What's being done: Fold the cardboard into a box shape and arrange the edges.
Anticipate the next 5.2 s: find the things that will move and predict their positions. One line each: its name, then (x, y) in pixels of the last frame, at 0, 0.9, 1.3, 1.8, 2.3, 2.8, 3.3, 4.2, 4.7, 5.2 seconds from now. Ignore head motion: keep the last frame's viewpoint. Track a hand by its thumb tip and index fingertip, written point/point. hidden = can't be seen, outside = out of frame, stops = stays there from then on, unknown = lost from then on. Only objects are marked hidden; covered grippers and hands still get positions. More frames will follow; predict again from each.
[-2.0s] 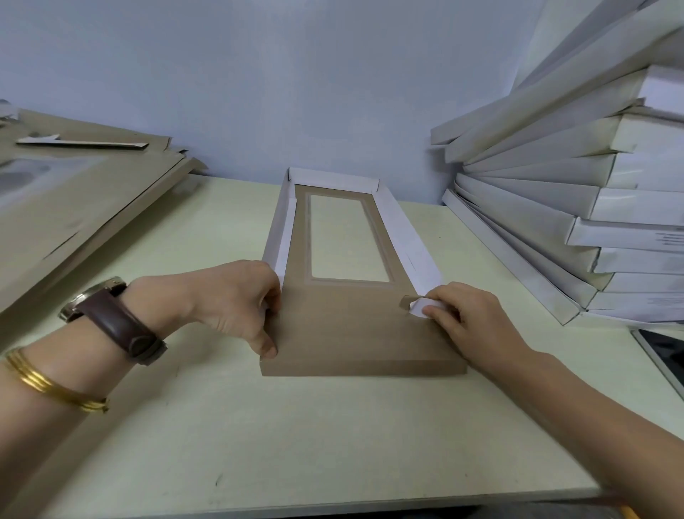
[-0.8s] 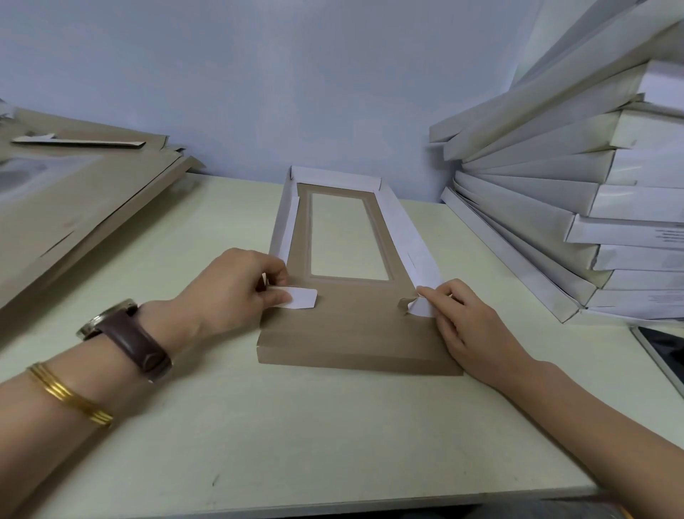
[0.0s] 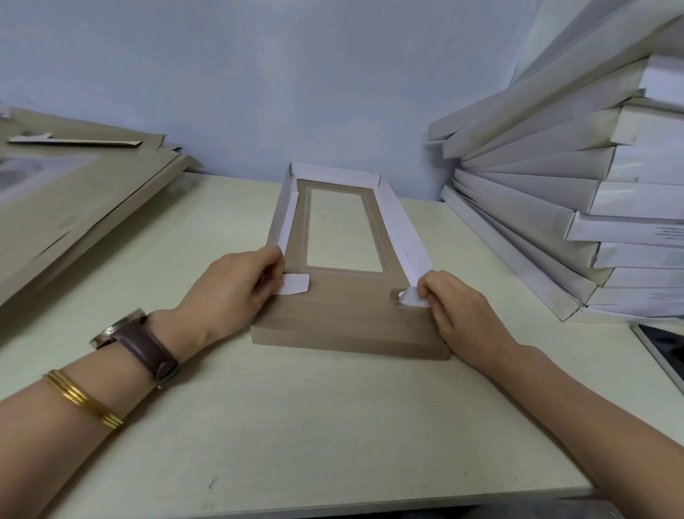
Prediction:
white cardboard box lid with clear window: (346, 251) (345, 248) (344, 240) (343, 237) (342, 237) (343, 237) (343, 235) (324, 232) (331, 234) (331, 233)
left hand: (276, 277)/(269, 280) (270, 320)/(287, 277) (279, 286)/(285, 286) (278, 259)/(275, 243) (274, 255)/(274, 255) (287, 268)/(289, 268) (285, 278)/(287, 276) (349, 276)/(354, 285) (284, 272)/(286, 280) (277, 270)/(276, 279)
right hand: (439, 297)/(426, 298) (437, 338)/(413, 293) (424, 302)/(419, 303) (425, 281)/(432, 260) (430, 281)/(425, 286) (425, 289)/(412, 281) (426, 288)/(416, 292) (356, 273)/(363, 287) (370, 279)/(380, 295) (346, 273)/(344, 287)

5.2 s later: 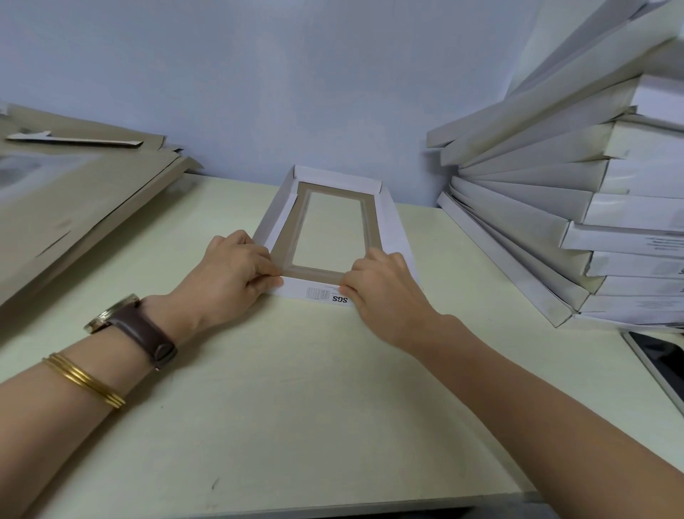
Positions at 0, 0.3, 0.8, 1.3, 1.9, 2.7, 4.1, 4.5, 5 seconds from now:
left hand: (278, 273)/(276, 282) (276, 273)/(276, 280) (287, 280)/(278, 287) (295, 285)/(276, 297) (301, 287)/(278, 299) (301, 286)/(281, 298) stops
right hand: (346, 277)/(344, 291) (384, 288)/(389, 301) (413, 299)/(417, 304) (426, 282)/(456, 296) (415, 283)/(424, 271) (418, 279)/(416, 274) (427, 284)/(422, 284) (428, 279)/(415, 286) (428, 289)/(418, 296)

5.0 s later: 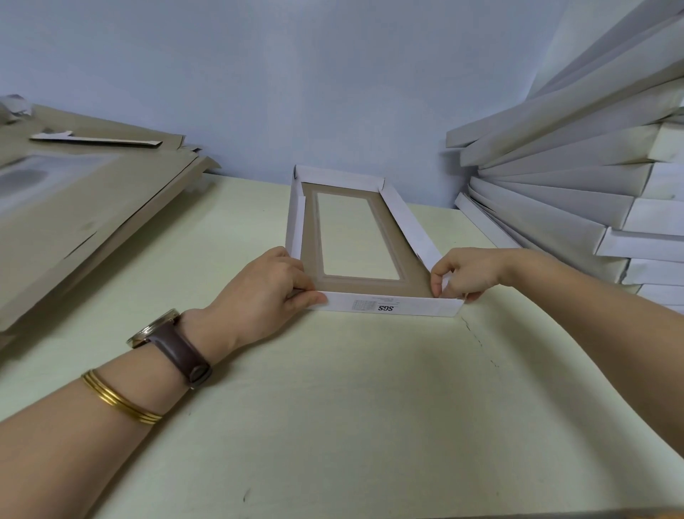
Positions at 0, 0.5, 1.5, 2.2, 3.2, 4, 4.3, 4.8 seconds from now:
left hand: (326, 290)/(308, 300) (327, 290)/(308, 301) (326, 293)/(312, 302) (326, 292)/(313, 302) (326, 293)/(310, 303) (326, 292)/(310, 301) (328, 289)/(304, 306) (304, 265)/(313, 276)
right hand: (452, 294)/(441, 301) (450, 295)/(443, 304) (454, 300)/(447, 306) (449, 294)/(450, 301) (450, 299)/(452, 306) (457, 291)/(445, 292) (434, 301)/(432, 286) (428, 307)/(443, 297)

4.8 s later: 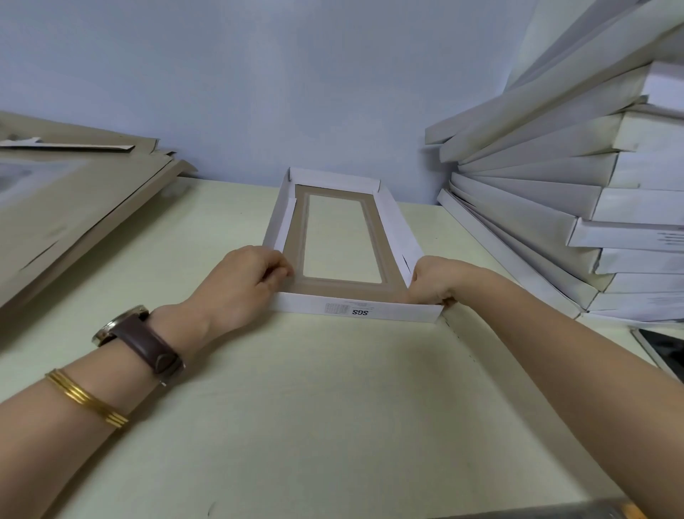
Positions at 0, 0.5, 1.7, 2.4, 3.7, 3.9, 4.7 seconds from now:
left hand: (278, 267)/(289, 278) (277, 284)/(267, 275) (274, 272)/(279, 275) (278, 284)/(273, 270) (278, 279)/(276, 271) (280, 279)/(279, 272) (275, 281)/(274, 281)

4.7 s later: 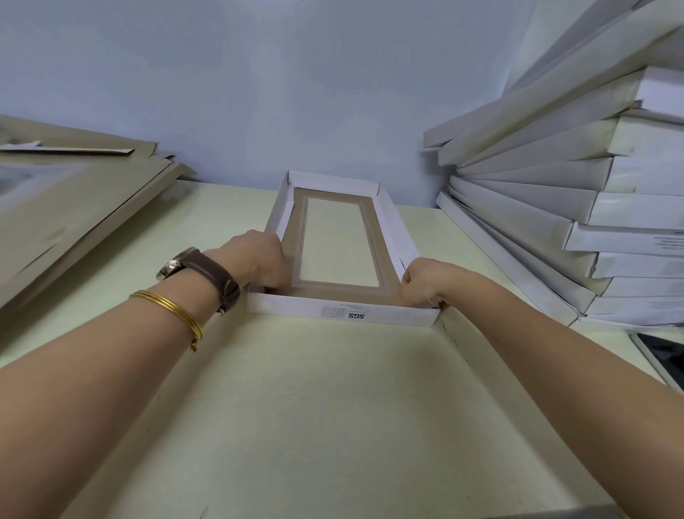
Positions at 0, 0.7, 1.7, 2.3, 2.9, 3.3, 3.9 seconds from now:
left hand: (272, 285)/(271, 284) (253, 289)/(256, 285) (258, 282)/(263, 284) (280, 298)/(255, 295) (274, 315)/(265, 307) (271, 304)/(253, 295) (275, 301)/(265, 297)
right hand: (407, 303)/(413, 296) (409, 299)/(415, 291) (409, 297)/(415, 291) (412, 301)/(416, 297) (396, 283)/(421, 314) (409, 320)/(408, 314) (409, 315)/(407, 314)

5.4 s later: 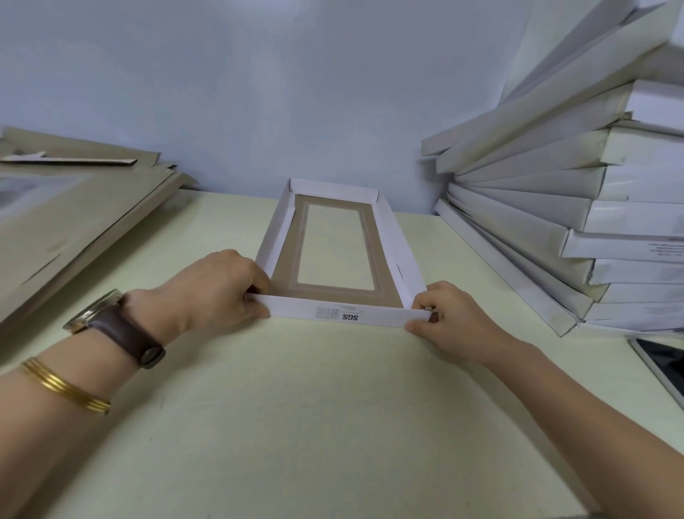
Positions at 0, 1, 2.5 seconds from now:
white cardboard box lid with clear window: (336, 253) (336, 251) (333, 173)
left hand: (264, 306)/(247, 305) (271, 304)/(272, 288) (237, 221)/(237, 187)
right hand: (410, 319)/(418, 324) (407, 312)/(417, 323) (464, 252)/(476, 249)

